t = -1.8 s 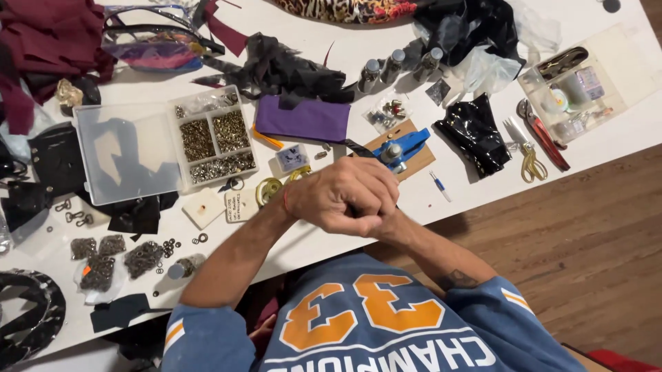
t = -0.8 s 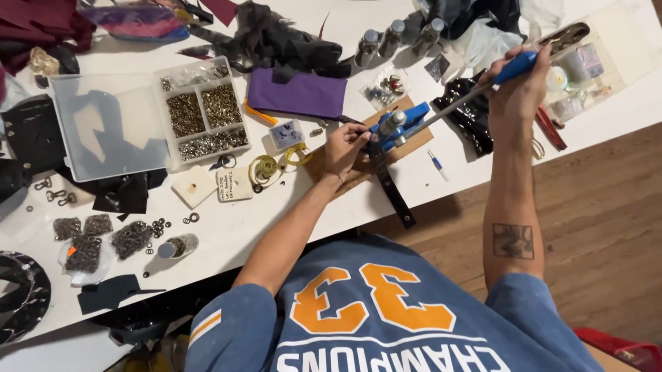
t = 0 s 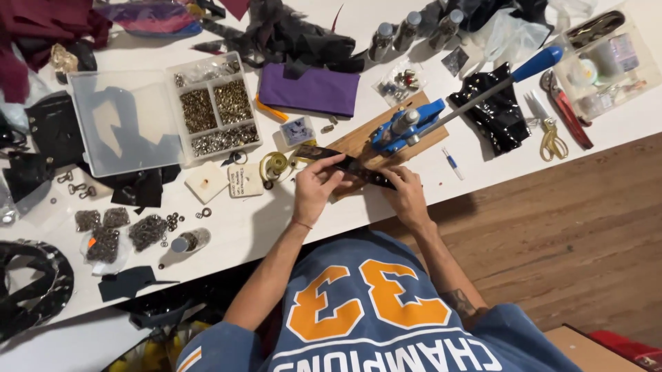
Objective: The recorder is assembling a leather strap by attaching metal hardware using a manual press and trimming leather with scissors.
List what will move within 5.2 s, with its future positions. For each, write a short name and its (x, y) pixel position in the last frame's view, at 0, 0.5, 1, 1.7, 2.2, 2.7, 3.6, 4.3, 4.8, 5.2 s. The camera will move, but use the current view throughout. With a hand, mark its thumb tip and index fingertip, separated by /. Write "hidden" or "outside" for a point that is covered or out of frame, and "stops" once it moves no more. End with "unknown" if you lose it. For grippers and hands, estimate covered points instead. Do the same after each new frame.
black leather strap with metal ring and rivets: (353, 167) (344, 206) (337, 212) (332, 206) (329, 213) stops
left hand: (340, 172)/(342, 156) (305, 218)/(289, 214) (318, 231)/(316, 218) (285, 233)/(275, 221) (266, 246)/(259, 231) (264, 250)/(257, 236) (249, 235)/(242, 226) (249, 216)/(246, 222) (252, 216)/(249, 222) (296, 232)/(296, 235)
right hand: (384, 188)/(382, 170) (378, 208)/(390, 187) (354, 222)/(355, 208) (382, 206)/(384, 196) (393, 205)/(393, 186) (402, 201)/(399, 185) (414, 181)/(415, 175) (405, 163)/(407, 177) (408, 166)/(411, 180) (412, 160)/(416, 174)

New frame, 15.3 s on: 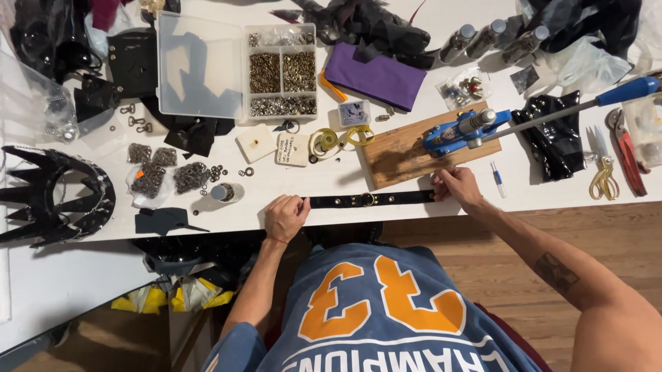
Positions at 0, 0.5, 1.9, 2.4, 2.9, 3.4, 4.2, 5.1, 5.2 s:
left hand: (308, 198)/(298, 210) (308, 197)/(298, 210) (293, 197)/(290, 197) (289, 190)/(285, 194) stops
right hand: (439, 171)/(435, 182) (439, 171)/(436, 183) (445, 192)/(452, 197) (445, 183)/(450, 194) (446, 189)/(448, 195) stops

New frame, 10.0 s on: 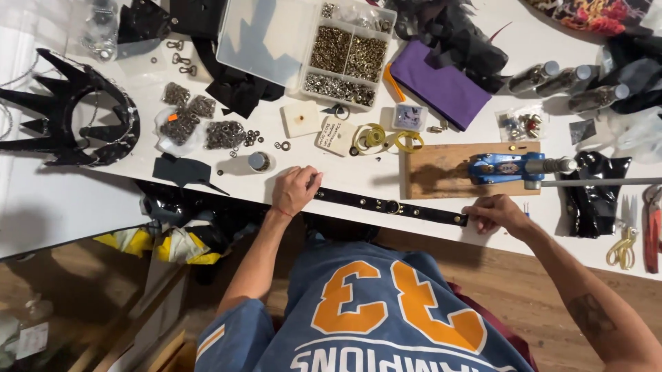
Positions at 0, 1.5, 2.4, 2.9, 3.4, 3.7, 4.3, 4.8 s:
small dark gray leather piece: (197, 170) (197, 189) (245, 205) (250, 188) stops
left hand: (322, 174)/(315, 177) (201, 192)/(170, 190) (244, 207)/(235, 196) (261, 144)/(262, 135) (234, 103)/(236, 97) (263, 107)/(256, 104) (256, 125)/(252, 124) (283, 106)/(273, 77)
right hand: (471, 209)/(470, 215) (418, 217)/(414, 213) (405, 230)/(404, 223) (405, 233)/(408, 227) (405, 232)/(409, 228) (404, 231)/(407, 227) (401, 224)/(404, 217) (403, 221)/(405, 214)

